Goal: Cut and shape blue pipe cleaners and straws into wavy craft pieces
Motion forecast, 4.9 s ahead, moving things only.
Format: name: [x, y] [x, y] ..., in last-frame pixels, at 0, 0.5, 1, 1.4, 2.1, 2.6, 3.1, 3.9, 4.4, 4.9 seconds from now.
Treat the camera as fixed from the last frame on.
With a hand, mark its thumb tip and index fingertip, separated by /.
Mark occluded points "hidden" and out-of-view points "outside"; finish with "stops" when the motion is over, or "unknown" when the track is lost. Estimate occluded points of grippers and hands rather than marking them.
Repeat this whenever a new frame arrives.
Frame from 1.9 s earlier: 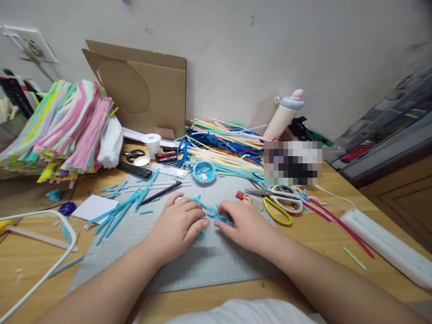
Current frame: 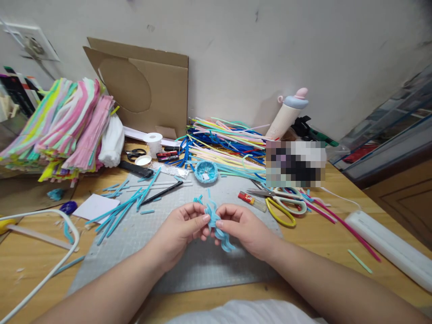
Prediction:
yellow hot glue gun: [6, 224] [6, 224] [6, 224] [6, 224] [6, 224] [6, 224] [6, 224] [6, 224] outside outside
wavy blue pipe cleaner: [220, 232] [219, 234] [223, 236] [225, 231] [223, 232] [220, 230] [220, 235] [240, 212] [237, 212] [236, 211]
wavy blue pipe cleaner: [217, 234] [211, 239] [216, 246] [220, 244] [228, 243] [228, 239] [223, 247] [229, 241] stops
wavy blue pipe cleaner: [223, 236] [226, 221] [226, 238] [227, 232] [225, 233] [228, 199] [231, 199] hidden hidden hidden
left hand: [214, 217]/[208, 215] [209, 212]/[204, 214] [213, 219]/[209, 216] [213, 217]/[210, 214] [215, 220]/[208, 221] [209, 216]/[205, 218] [219, 221]/[216, 219] [139, 181]/[130, 170] unknown
right hand: [215, 224]/[216, 224] [219, 216]/[221, 218] [217, 228]/[213, 229] [221, 222]/[218, 224] [219, 224]/[215, 225] [228, 208]/[232, 210] [220, 229]/[221, 232] [230, 203]/[232, 206] stops

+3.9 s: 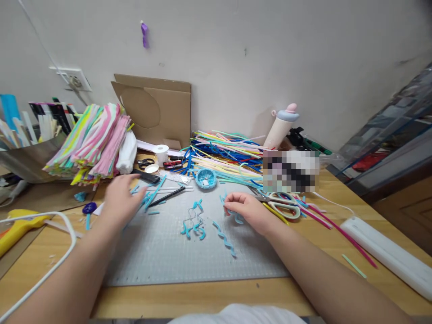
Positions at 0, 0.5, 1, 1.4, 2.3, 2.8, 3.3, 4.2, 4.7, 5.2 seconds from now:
yellow hot glue gun: [22, 223] [16, 206] [10, 189] [140, 190] [198, 184] [206, 187] [201, 190] [187, 194] [180, 196] [179, 198]
wavy blue pipe cleaner: [232, 212] [230, 212] [229, 212] [231, 212] [231, 245] [232, 245] [233, 245] [228, 209] [231, 206] [227, 210]
right hand: [223, 204]/[226, 207] [222, 205]/[225, 208] [223, 204]/[225, 207] [224, 203]/[226, 206] [215, 213]/[214, 218] [218, 216]/[220, 220] [219, 214]/[221, 219] [224, 201]/[217, 197] [227, 198]/[225, 193] [222, 201]/[225, 202]

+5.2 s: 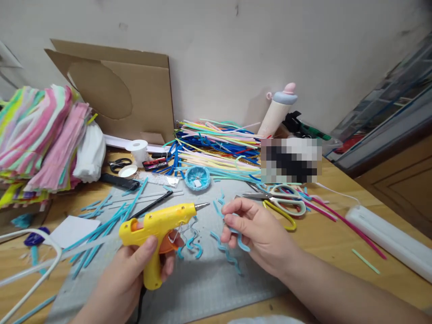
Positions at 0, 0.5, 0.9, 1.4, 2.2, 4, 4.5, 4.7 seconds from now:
yellow hot glue gun: [157, 232] [158, 236] [156, 242] [152, 245] [150, 246] [152, 247] stops
wavy blue pipe cleaner: [231, 229] [226, 241] [227, 246] stops
left hand: [161, 235]/[175, 238] [166, 241]/[174, 242] [159, 245]/[168, 244] [158, 249]/[168, 255] [158, 246]/[163, 256] [158, 251]/[152, 250] [159, 253]/[151, 253] [161, 252]/[164, 259]
right hand: [224, 217]/[226, 215] [220, 226]/[231, 224] [226, 233]/[233, 232] [225, 237]/[233, 236] [226, 236]/[232, 239] [229, 236]/[235, 240] [230, 235]/[237, 238] [230, 235]/[236, 236]

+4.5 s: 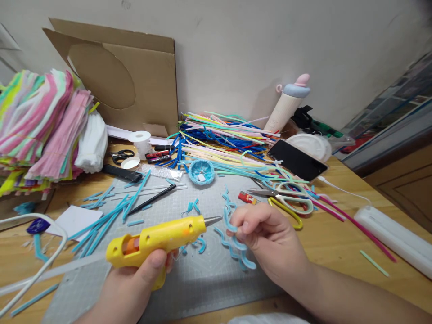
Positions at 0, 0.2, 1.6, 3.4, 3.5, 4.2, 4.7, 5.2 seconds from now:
yellow hot glue gun: [156, 242] [156, 242] [163, 239] hidden outside stops
wavy blue pipe cleaner: [238, 243] [238, 243] [243, 235] [253, 200] [252, 199] [248, 208] [243, 267] [245, 257]
wavy blue pipe cleaner: [228, 247] [228, 247] [228, 247] [228, 247] [228, 247] [245, 267] [248, 298] [206, 243]
left hand: [163, 248]/[154, 246] [166, 247]/[167, 253] [171, 245]/[177, 256] unknown
right hand: [239, 232]/[247, 236] [239, 232]/[246, 234] [242, 224]/[253, 225] [251, 188]/[257, 186] [251, 188]/[257, 186] [244, 194]/[249, 191] [241, 251]/[245, 238] [242, 247]/[245, 234]

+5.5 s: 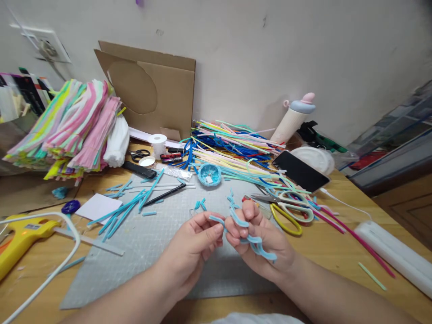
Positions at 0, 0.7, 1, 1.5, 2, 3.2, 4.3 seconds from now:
wavy blue pipe cleaner: [251, 238] [251, 245] [239, 241] [240, 251] [240, 252] [240, 255] [239, 257]
wavy blue pipe cleaner: [219, 221] [224, 244] [227, 257] [224, 270] stops
left hand: [226, 226]/[226, 224] [218, 232]/[218, 234] [220, 242]/[224, 242] [216, 248]/[221, 250] stops
right hand: [249, 229]/[251, 220] [251, 237]/[258, 232] [241, 231]/[248, 229] [243, 241]/[250, 237] [242, 244]/[247, 241] [243, 248]/[244, 246] [240, 248]/[242, 246]

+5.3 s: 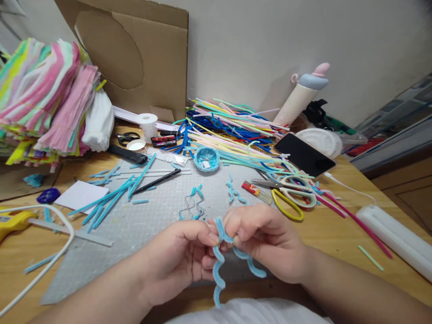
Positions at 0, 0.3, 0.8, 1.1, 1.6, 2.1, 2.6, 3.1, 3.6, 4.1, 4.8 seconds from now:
wavy blue pipe cleaner: [240, 253] [244, 249] [248, 245] [246, 251] [248, 255] [252, 258] [251, 261] [250, 261] [245, 260] [227, 222] [226, 218]
wavy blue pipe cleaner: [218, 265] [223, 265] [223, 252] [226, 259] [228, 266] [229, 272] [228, 275] [227, 275] [226, 277] [219, 248] [212, 244]
left hand: [214, 242]/[223, 241] [218, 240]/[225, 241] [223, 216]/[218, 216] [229, 226]/[219, 223] [230, 229]/[225, 218] [229, 235]/[224, 228] [232, 237]/[230, 235] [231, 237]/[231, 240] [229, 233]/[226, 241] [215, 207]/[212, 217] [207, 201]/[206, 207]
right hand: [242, 243]/[243, 246] [245, 238]/[250, 238] [247, 232]/[255, 226] [245, 240]/[252, 235] [245, 242]/[253, 236] [245, 245]/[253, 232] [244, 247]/[251, 234] [245, 248]/[253, 237] [242, 248]/[246, 238] [234, 222]/[230, 211] [254, 184]/[245, 185]

